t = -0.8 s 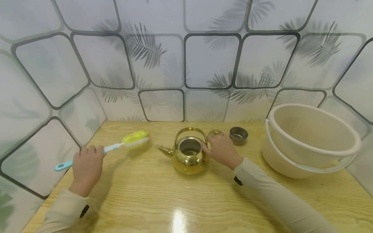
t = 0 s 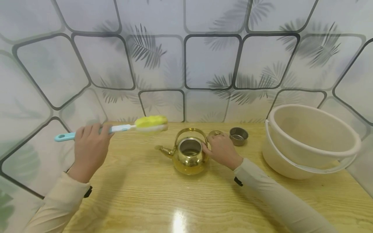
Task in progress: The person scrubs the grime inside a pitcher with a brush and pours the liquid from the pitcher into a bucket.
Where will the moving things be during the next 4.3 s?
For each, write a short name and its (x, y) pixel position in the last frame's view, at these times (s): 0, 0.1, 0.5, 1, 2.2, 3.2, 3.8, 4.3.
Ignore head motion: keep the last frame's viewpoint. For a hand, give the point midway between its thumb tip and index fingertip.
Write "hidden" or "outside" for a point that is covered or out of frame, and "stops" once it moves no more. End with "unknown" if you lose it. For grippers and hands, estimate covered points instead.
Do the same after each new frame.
yellow sponge brush with blue handle: (114, 129) (117, 127) (134, 122) (149, 121) (169, 125) (175, 134) stops
left hand: (112, 129) (115, 127) (131, 121) (146, 121) (162, 123) (168, 131) stops

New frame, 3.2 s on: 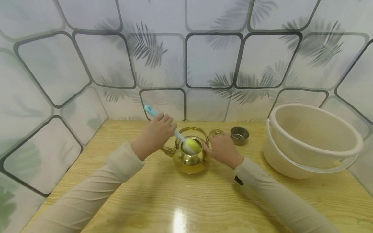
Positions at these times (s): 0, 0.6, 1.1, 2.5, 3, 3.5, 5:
yellow sponge brush with blue handle: (176, 133) (176, 133) (175, 132) (182, 127) (181, 130) (181, 130) (188, 128)
left hand: (168, 130) (170, 131) (171, 131) (182, 127) (181, 132) (181, 132) (188, 129)

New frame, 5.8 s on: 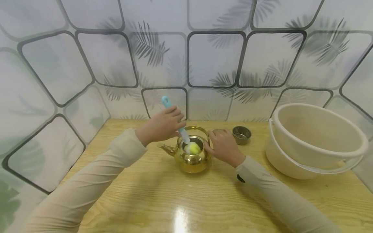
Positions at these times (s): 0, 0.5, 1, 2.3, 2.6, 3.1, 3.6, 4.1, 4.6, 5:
yellow sponge brush with blue handle: (182, 130) (180, 127) (188, 126) (184, 130) (185, 127) (188, 128) (190, 127) (187, 128) stops
left hand: (181, 131) (180, 127) (188, 126) (183, 130) (184, 126) (186, 126) (189, 127) (187, 129) stops

